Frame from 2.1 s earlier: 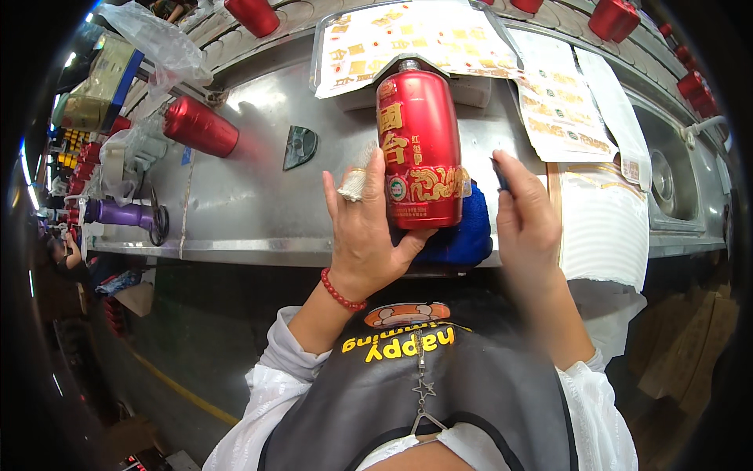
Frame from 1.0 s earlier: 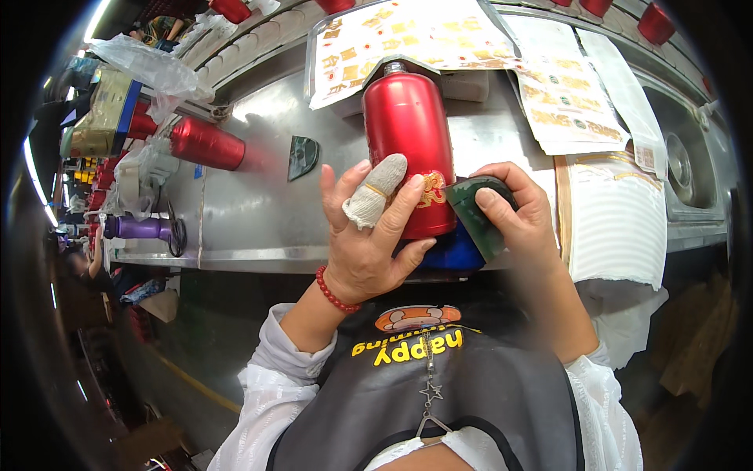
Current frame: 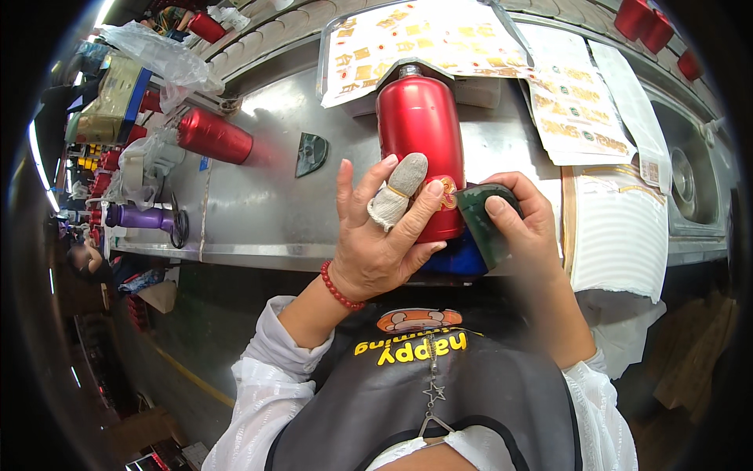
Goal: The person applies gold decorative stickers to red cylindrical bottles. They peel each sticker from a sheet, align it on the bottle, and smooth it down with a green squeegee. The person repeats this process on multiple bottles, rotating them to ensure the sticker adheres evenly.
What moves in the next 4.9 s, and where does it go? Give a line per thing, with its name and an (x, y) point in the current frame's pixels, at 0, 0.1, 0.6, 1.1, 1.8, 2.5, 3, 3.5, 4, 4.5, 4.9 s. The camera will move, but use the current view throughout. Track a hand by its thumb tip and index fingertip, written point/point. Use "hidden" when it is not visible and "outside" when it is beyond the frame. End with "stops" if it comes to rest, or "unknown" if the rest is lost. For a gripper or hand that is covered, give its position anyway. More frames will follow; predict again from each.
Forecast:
green squeegee: (485, 219) (484, 219) (483, 222) (492, 218) (480, 221) (496, 202) (493, 211) (495, 207) (488, 164) (493, 200) (506, 192)
left hand: (442, 241)/(437, 185) (441, 242)/(439, 188) (454, 250)/(444, 185) (450, 242)/(461, 203) (424, 187)/(440, 158) (419, 194)/(431, 169) (418, 177)/(436, 165) (425, 175)/(445, 163) (431, 184)/(437, 178) (436, 245)/(412, 180) (454, 248)/(430, 184)
right hand: (486, 199)/(480, 190) (486, 200)/(481, 190) (482, 202)/(475, 189) (491, 199)/(486, 187) (485, 202)/(480, 187) (496, 188)/(490, 172) (492, 193)/(485, 179) (493, 190)/(485, 176) (489, 194)/(478, 172) (458, 190)/(468, 199) (485, 182)/(482, 171)

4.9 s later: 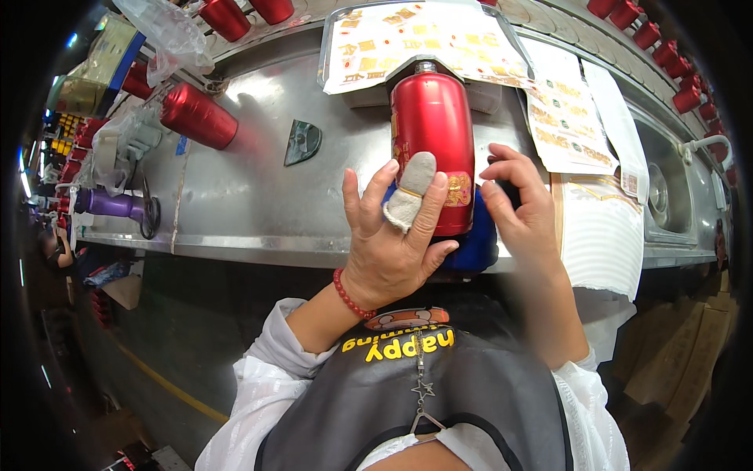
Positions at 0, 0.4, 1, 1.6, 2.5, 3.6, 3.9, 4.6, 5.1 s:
red bottle with gold decals: (433, 150) (429, 145) (433, 149) (438, 148) (435, 150) (424, 150) (417, 148) stops
green squeegee: (508, 192) (475, 187) (503, 185) (444, 240) (480, 197) hidden hidden hidden hidden
left hand: (457, 244)/(440, 179) (439, 242)/(446, 199) (437, 230)/(396, 147) (440, 231)/(388, 143) (419, 196)/(388, 143) (423, 231)/(386, 171) (417, 226)/(381, 171) stops
right hand: (488, 181)/(486, 171) (486, 160)/(489, 142) (468, 211)/(467, 187) (463, 234)/(452, 211) (483, 179)/(481, 147) (599, 215)/(588, 193) (600, 203)/(597, 189) (604, 210)/(606, 208) (609, 211)/(611, 211)

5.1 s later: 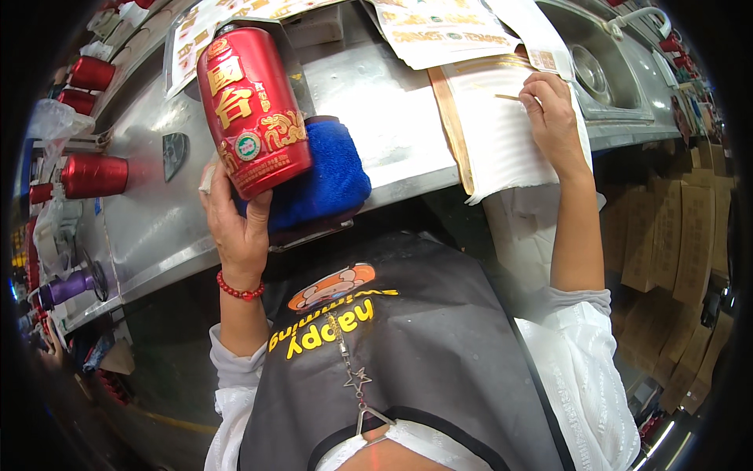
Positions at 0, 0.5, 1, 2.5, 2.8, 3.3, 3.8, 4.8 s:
thin gold strip sticker: (509, 98) (407, 129) (329, 172) hidden (287, 201) (291, 176) (292, 174) (304, 169)
left hand: (273, 189)/(232, 150) (286, 187)/(223, 142) (314, 182)/(302, 169) (308, 184)/(292, 180) (264, 201)/(252, 208) (262, 191)/(261, 193) (259, 184)/(255, 184) (267, 176)/(231, 138)
right hand: (525, 95)/(527, 95) (437, 113)/(444, 114) (341, 149)/(346, 144) (318, 187)/(303, 165) (302, 204)/(314, 189) (326, 166)/(335, 164) (325, 167)/(338, 159) (338, 156)/(356, 153)

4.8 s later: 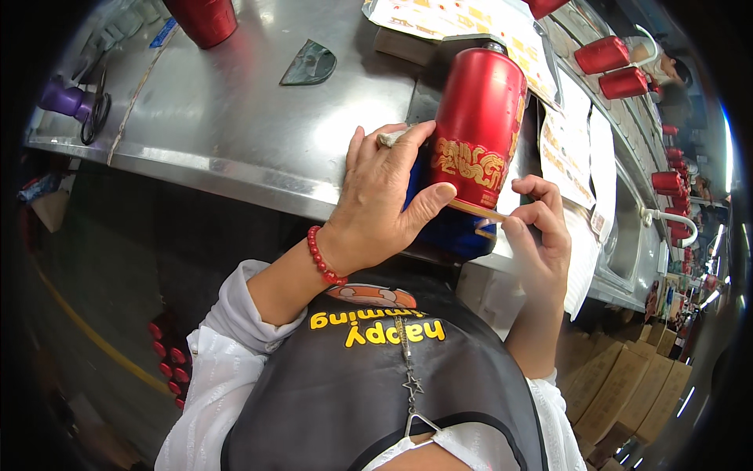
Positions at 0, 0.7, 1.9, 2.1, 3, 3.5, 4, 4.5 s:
thin gold strip sticker: (476, 211) (475, 210) (470, 210) (461, 207) (478, 212) stops
left hand: (454, 194)/(426, 125) (459, 200)/(424, 124) (422, 232)/(450, 205) (410, 227)/(435, 206) (433, 227)/(461, 236) (424, 220)/(445, 224) (414, 222)/(442, 231) (418, 221)/(440, 230)
right hand: (504, 222)/(509, 226) (498, 216)/(500, 220) (480, 214)/(488, 219) (482, 213)/(488, 217) (485, 226)/(489, 226) (506, 234)/(506, 239) (499, 225)/(503, 232) (502, 223)/(504, 231)

